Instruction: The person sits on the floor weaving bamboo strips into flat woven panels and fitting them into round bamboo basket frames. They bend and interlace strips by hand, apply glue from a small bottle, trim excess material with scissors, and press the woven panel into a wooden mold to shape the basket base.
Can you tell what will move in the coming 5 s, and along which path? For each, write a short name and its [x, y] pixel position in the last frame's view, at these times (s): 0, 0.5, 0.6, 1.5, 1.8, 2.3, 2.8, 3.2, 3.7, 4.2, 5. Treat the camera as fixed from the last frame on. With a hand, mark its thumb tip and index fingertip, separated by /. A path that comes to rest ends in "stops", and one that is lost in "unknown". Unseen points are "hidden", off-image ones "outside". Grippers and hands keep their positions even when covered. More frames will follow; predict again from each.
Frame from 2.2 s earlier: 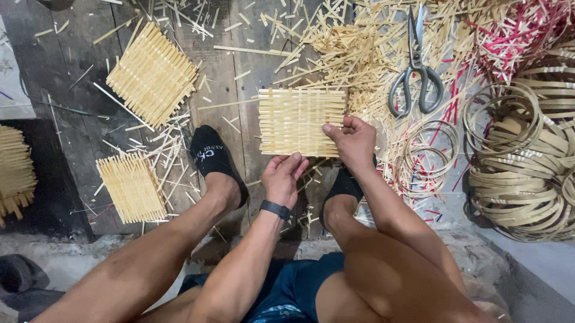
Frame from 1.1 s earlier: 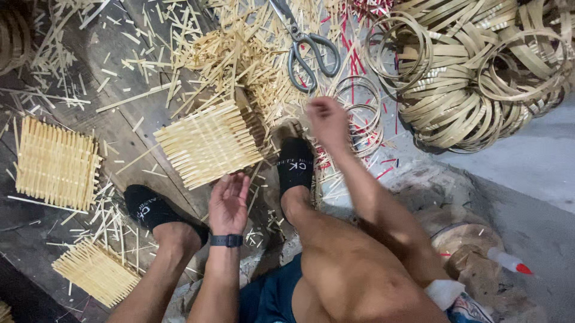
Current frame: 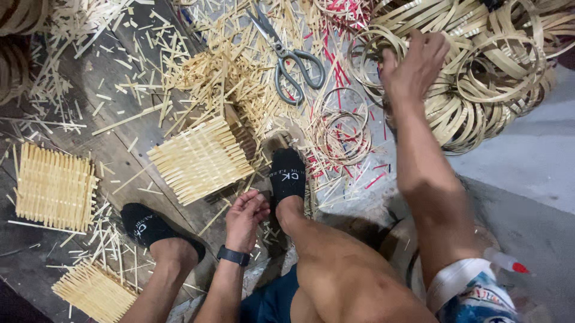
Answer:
thin bamboo ring: [383, 61] [343, 113] [341, 116] [328, 129] [323, 140] hidden hidden hidden [282, 210] [245, 205] [200, 180]
thin bamboo ring: [379, 65] [340, 116] [339, 118] [337, 120] [327, 114] stops
left hand: [258, 197]/[257, 193] [259, 197]/[256, 191] [261, 197]/[258, 192] [288, 139]/[291, 130] [292, 143]/[292, 139] [290, 142]/[295, 143] [298, 172]/[298, 167] [255, 124]/[276, 118] [206, 161]/[243, 183] [145, 158]/[195, 181] [158, 149]/[166, 169]
right hand: [389, 54]/[408, 40] [327, 141]/[334, 125] [331, 139]/[334, 128] [312, 173]/[313, 167] [345, 166]/[341, 164] [336, 161]/[343, 149] [365, 102]/[371, 99] [347, 160]/[342, 159] [250, 194]/[247, 181] [205, 204]/[198, 186] [205, 134]/[222, 152]

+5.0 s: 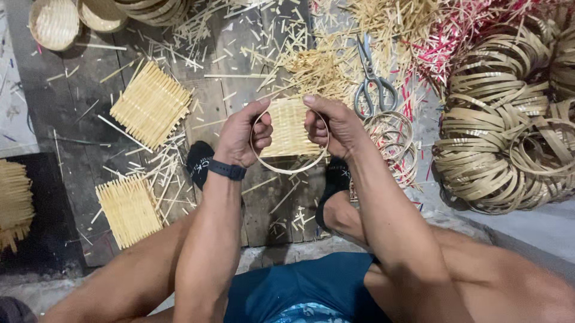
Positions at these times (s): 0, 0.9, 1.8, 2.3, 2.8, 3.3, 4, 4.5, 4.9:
left hand: [264, 100]/[262, 118] [258, 119]/[254, 114] [260, 129]/[255, 125] [262, 126]/[256, 122] [279, 106]/[276, 102] [289, 100]/[287, 97] stops
right hand: [310, 100]/[314, 121] [313, 116]/[315, 116] [308, 122]/[312, 118] [310, 121]/[314, 117] [307, 124]/[311, 120] [291, 153]/[294, 157] [288, 156]/[283, 168] [289, 152]/[291, 157] [287, 149]/[289, 152]

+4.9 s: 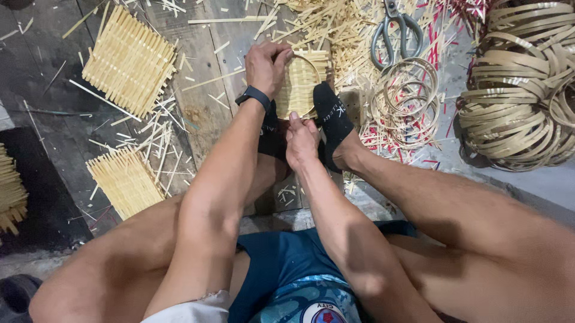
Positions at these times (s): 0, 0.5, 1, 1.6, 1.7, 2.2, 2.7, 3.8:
woven bamboo panel: [299, 84] [299, 84] [299, 84] [293, 83] [295, 85] [307, 67] hidden hidden
thin bamboo ring: [293, 85] [294, 90] [291, 89] [291, 94] [292, 94] [302, 61] hidden hidden
gray metal scissors: [394, 16] [394, 16] [394, 16] [394, 16] [394, 16] [394, 16] [394, 16] [372, 71]
left hand: [293, 46]/[291, 41] [290, 49]/[288, 49] [293, 47]/[287, 51] [294, 49]/[289, 55] [295, 50]/[290, 56] [308, 68]/[291, 51] [311, 104]/[292, 81] [316, 92]/[296, 56]
right hand: [292, 109]/[294, 112] [289, 117]/[288, 128] [286, 117]/[289, 130] [309, 72]/[313, 79] [308, 70]/[313, 77] outside [364, 92]/[367, 82] [368, 91]/[385, 71]

